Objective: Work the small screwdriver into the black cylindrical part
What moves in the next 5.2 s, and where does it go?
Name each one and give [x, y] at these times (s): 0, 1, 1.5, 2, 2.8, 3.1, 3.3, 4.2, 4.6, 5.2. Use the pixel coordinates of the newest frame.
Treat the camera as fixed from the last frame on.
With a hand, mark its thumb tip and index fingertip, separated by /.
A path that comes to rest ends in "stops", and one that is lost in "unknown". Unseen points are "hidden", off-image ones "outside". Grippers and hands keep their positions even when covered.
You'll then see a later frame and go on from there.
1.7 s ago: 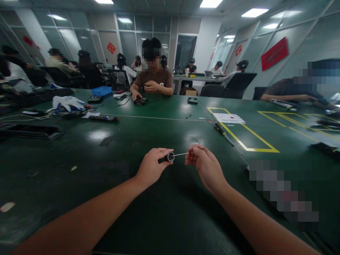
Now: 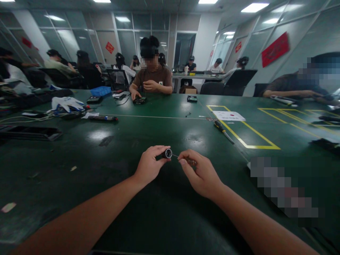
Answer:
black cylindrical part with silver rim: [166, 154] [166, 153] [166, 154] [165, 154] [164, 152] [165, 153] [165, 153] [162, 148] [162, 150] [164, 152]
small screwdriver with amber handle: [184, 160] [186, 155] [186, 156] [186, 154] [183, 150] [183, 160] [183, 159] [177, 162] [179, 162] [182, 161]
left hand: [169, 158]/[172, 147] [168, 158]/[171, 147] [169, 158]/[172, 147] [169, 158]/[172, 147] [168, 157]/[170, 146] [168, 157]/[170, 146] [169, 157]/[170, 146] [167, 153]/[165, 141] [166, 153]/[166, 143] [168, 155]/[170, 145]
right hand: [182, 161]/[179, 162] [187, 154]/[183, 157] [184, 155]/[181, 157] [185, 153]/[182, 154] [187, 147]/[186, 148] [179, 161]/[176, 161] [179, 162]/[177, 164] [175, 167]/[168, 165] [176, 168]/[168, 160] [178, 164]/[174, 161]

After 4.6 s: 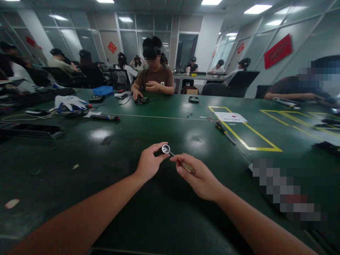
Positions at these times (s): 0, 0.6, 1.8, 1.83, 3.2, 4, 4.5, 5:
small screwdriver with amber handle: [181, 163] [184, 161] [188, 156] [187, 159] [183, 160] [185, 156] stops
left hand: [168, 154]/[168, 143] [170, 155]/[172, 146] [170, 158]/[174, 148] [170, 158]/[173, 149] [168, 158]/[170, 155] stops
right hand: [178, 168]/[171, 160] [180, 164]/[176, 162] [185, 155]/[185, 155] [183, 157]/[183, 157] [179, 161]/[177, 160] [183, 154]/[181, 155] [186, 149]/[185, 151] [187, 153]/[184, 154]

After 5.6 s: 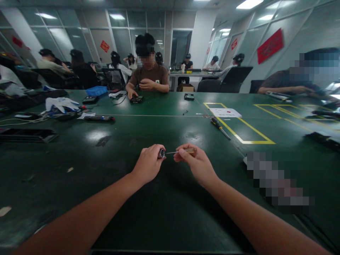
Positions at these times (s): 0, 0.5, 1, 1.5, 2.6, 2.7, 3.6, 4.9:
small screwdriver with amber handle: [180, 152] [177, 156] [178, 156] [178, 157] [180, 154] [179, 154] [178, 160] [179, 158]
right hand: [178, 150]/[177, 152] [174, 156]/[173, 156] [174, 157]/[172, 157] [173, 158]/[171, 158] [176, 153]/[175, 154] [176, 153]/[175, 154] [174, 162]/[170, 162] [176, 161]/[172, 160]

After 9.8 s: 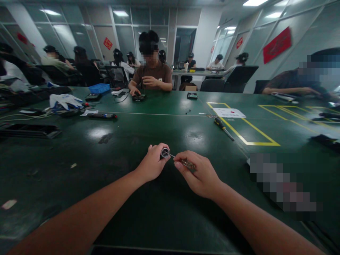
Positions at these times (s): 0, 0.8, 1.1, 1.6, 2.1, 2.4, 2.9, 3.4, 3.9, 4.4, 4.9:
small screwdriver with amber handle: [182, 161] [182, 161] [183, 160] [187, 154] [186, 155] [185, 157] stops
left hand: [170, 156]/[170, 153] [170, 155]/[169, 153] [169, 158]/[169, 155] [169, 155]/[171, 149] [166, 153]/[164, 151] [168, 154]/[166, 153] [168, 155]/[166, 153] [168, 154]/[166, 153] [166, 154]/[168, 152] [164, 153]/[167, 153] [163, 153]/[167, 153]
right hand: [177, 164]/[174, 162] [178, 163]/[174, 162] [178, 162]/[174, 160] [181, 155]/[180, 156] [182, 156]/[180, 156] [179, 158]/[178, 158] [179, 158]/[178, 158] [178, 161]/[177, 160] [180, 160]/[178, 161] [181, 158]/[180, 158] [180, 159]/[178, 158]

